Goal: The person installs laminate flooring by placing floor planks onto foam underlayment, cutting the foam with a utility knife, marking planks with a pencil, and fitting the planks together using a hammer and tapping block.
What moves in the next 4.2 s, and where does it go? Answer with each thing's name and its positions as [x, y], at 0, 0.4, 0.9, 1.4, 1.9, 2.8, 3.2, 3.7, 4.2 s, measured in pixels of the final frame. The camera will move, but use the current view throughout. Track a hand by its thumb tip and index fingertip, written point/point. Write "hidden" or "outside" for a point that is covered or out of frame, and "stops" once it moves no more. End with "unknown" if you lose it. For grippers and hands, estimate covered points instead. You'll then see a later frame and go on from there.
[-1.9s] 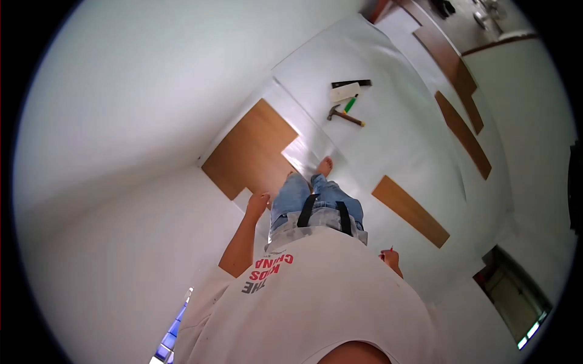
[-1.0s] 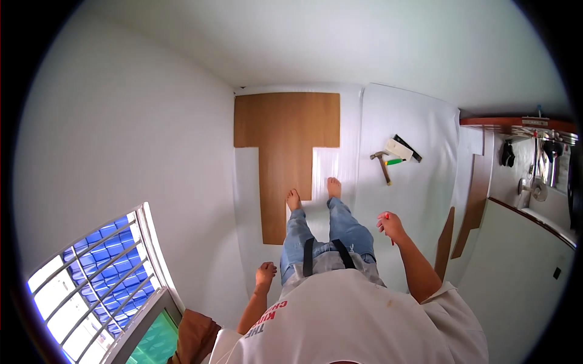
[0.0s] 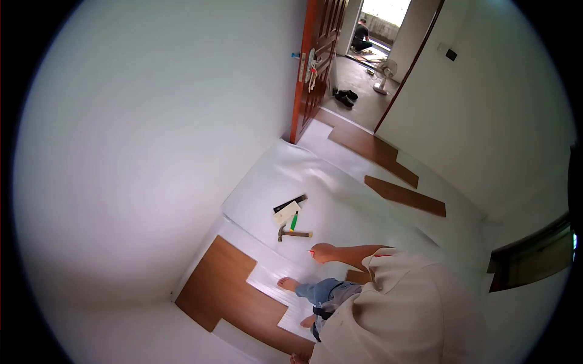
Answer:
red pencil: [312, 252] [354, 267] [291, 264] hidden hidden hidden [344, 259] [280, 282] [264, 291]
left hand: [296, 343]/[297, 343] [327, 363]/[328, 363] [338, 359]/[339, 356] [371, 348]/[372, 346] [381, 348]/[380, 346] [391, 352]/[390, 349] [379, 354]/[380, 349] [306, 343]/[304, 342] [270, 314]/[260, 317]
right hand: [317, 260]/[320, 260] [361, 278]/[360, 273] [284, 270]/[284, 272] [343, 276]/[341, 274] [358, 279]/[355, 279] [369, 287]/[366, 287] [347, 261]/[349, 264] [273, 287]/[273, 289] [256, 292]/[258, 293]

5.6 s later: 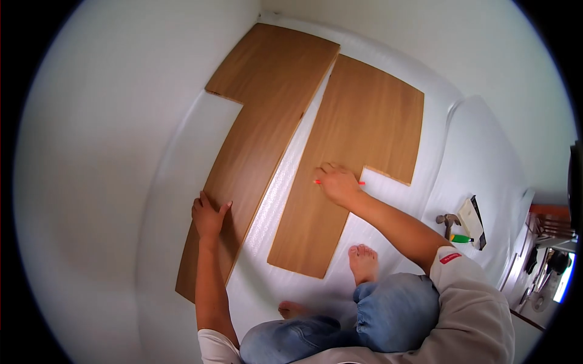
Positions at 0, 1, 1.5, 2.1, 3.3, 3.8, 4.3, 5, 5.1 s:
red pencil: [339, 182] [304, 130] [315, 183] [272, 281] [394, 255] stops
long laminate plank: [251, 159] [248, 152] [225, 230] [222, 284] [222, 275] [228, 284] stops
claw hammer: [447, 227] [447, 227] hidden hidden [453, 234] [466, 218] [425, 197] [331, 235] [335, 238]
white tapping block: [469, 221] [469, 221] [469, 221] [469, 221] [469, 221] [467, 204] [411, 200] [235, 219] [236, 217]
left hand: [228, 203]/[198, 193] [204, 181]/[205, 198] [184, 282]/[191, 291] [200, 350]/[202, 357] [209, 291]/[201, 286] [211, 295]/[205, 293] [282, 263]/[273, 251] [213, 205]/[224, 200] [216, 201]/[227, 197]
right hand: [322, 181]/[322, 175] [284, 113]/[291, 120] [287, 164]/[288, 170] [251, 290]/[253, 287] [449, 229]/[454, 226] [462, 221]/[465, 217] [413, 192]/[415, 187] [321, 234]/[324, 233] [324, 238]/[329, 237]

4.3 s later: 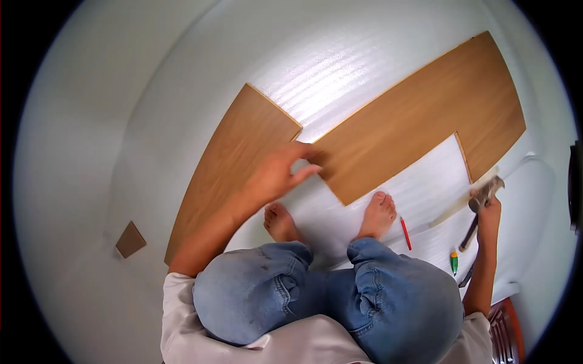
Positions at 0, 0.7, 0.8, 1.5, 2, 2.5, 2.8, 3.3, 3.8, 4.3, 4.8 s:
claw hammer: [479, 207] [368, 170] [367, 173] [379, 174] [379, 174] [345, 139] [299, 123] [262, 110] [280, 103] [341, 115] [328, 133]
white tapping block: [465, 198] [281, 90] [282, 90] [283, 89] [284, 91] [288, 93] [285, 92] [287, 92] [290, 90] [289, 91] [279, 92]
left hand: [311, 169]/[308, 148] [264, 62]/[281, 64] [269, 61]/[284, 64] [270, 61]/[286, 62] [271, 65]/[287, 65] [251, 85]/[283, 64] [254, 84]/[278, 61] [254, 82]/[277, 60] [253, 81]/[277, 59] [249, 87]/[274, 54] [231, 79]/[263, 60]
right hand: [473, 194]/[474, 190] [371, 164]/[373, 165] [371, 170]/[374, 172] [384, 172]/[386, 175] [382, 174]/[385, 177] [358, 154]/[364, 150] [322, 143]/[331, 134] [295, 119]/[311, 111] [300, 116]/[317, 115] [350, 125]/[361, 132] [334, 144]/[344, 144]

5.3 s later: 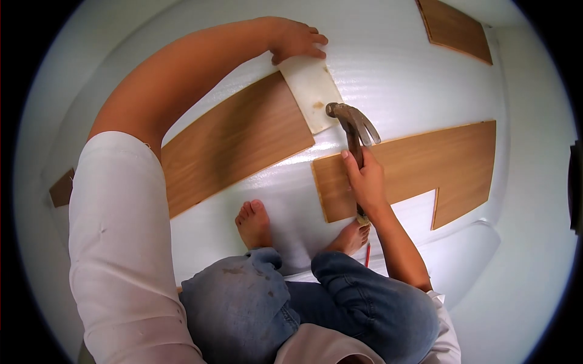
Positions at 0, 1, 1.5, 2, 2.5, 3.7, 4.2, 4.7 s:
long laminate plank: [228, 146] [228, 146] [227, 147] [262, 174] [267, 206] [274, 194] [275, 196] [278, 199]
claw hammer: [354, 146] [395, 83] [400, 85] [403, 97] stops
white tapping block: [312, 93] [320, 91] [319, 63] stops
left hand: [275, 56]/[320, 56] [283, 71]/[327, 53] [266, 113]/[251, 83] [266, 128]/[254, 125] [261, 149]/[250, 145] [277, 148]/[266, 146] [275, 148]/[266, 146] [278, 152]/[268, 149]
right hand: [344, 152]/[350, 156] [395, 96]/[404, 103] [387, 98]/[395, 89] [325, 128]/[299, 139] [324, 168]/[296, 181] [325, 195]/[330, 190] [326, 176]/[312, 183] [323, 154]/[307, 163]

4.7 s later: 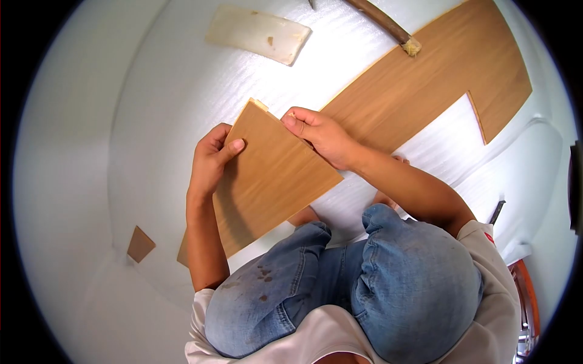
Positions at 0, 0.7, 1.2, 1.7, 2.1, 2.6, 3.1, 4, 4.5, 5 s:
long laminate plank: [260, 180] [263, 181] [265, 183] [271, 192] [270, 194] [279, 196] [272, 200] [174, 216] [164, 232] hidden
thin broken wood strips: hidden [306, 121] [313, 124] [285, 104] [285, 103] [284, 103] [298, 80] [343, 144] [359, 132] [425, 191]
left hand: [245, 138]/[242, 139] [261, 137]/[258, 138] [257, 139]/[253, 142] [265, 147]/[259, 150] [265, 149]/[260, 151] [272, 155]/[268, 155] [273, 164]/[270, 159] [104, 155]/[120, 153] [92, 185]/[107, 180] [334, 69]/[333, 68]
right hand: [285, 116]/[278, 132] [295, 137]/[311, 128] [309, 124]/[311, 128] [273, 103]/[279, 113] [275, 102]/[283, 113] [276, 108]/[273, 123] [290, 78]/[286, 86] [330, 148]/[330, 147] [345, 137]/[345, 136] [434, 172]/[421, 179]

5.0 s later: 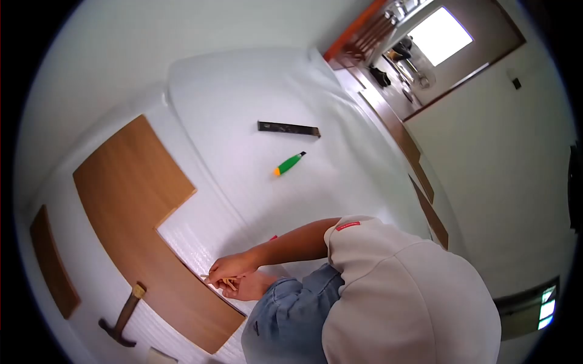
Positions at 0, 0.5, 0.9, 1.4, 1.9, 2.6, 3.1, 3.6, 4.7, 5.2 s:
long laminate plank: hidden hidden hidden outside outside outside outside outside [97, 298] [74, 263]
claw hammer: [125, 317] [125, 317] [125, 317] [125, 317] [125, 317] [119, 333] outside [158, 289] [172, 176] hidden
white tapping block: [162, 357] [162, 357] [162, 357] [162, 357] [162, 357] [162, 357] outside [137, 267] hidden hidden
left hand: [161, 358]/[162, 350] [166, 253]/[170, 251] [150, 312]/[158, 308] outside outside outside outside outside [146, 337]/[129, 330] [81, 293]/[69, 288]
right hand: [208, 283]/[218, 289] [433, 120]/[433, 129] [303, 217]/[302, 213] [250, 361]/[237, 359] [187, 356]/[192, 355] [123, 327]/[118, 323] outside [171, 289]/[166, 273] [93, 224]/[102, 229] [77, 235]/[82, 242]

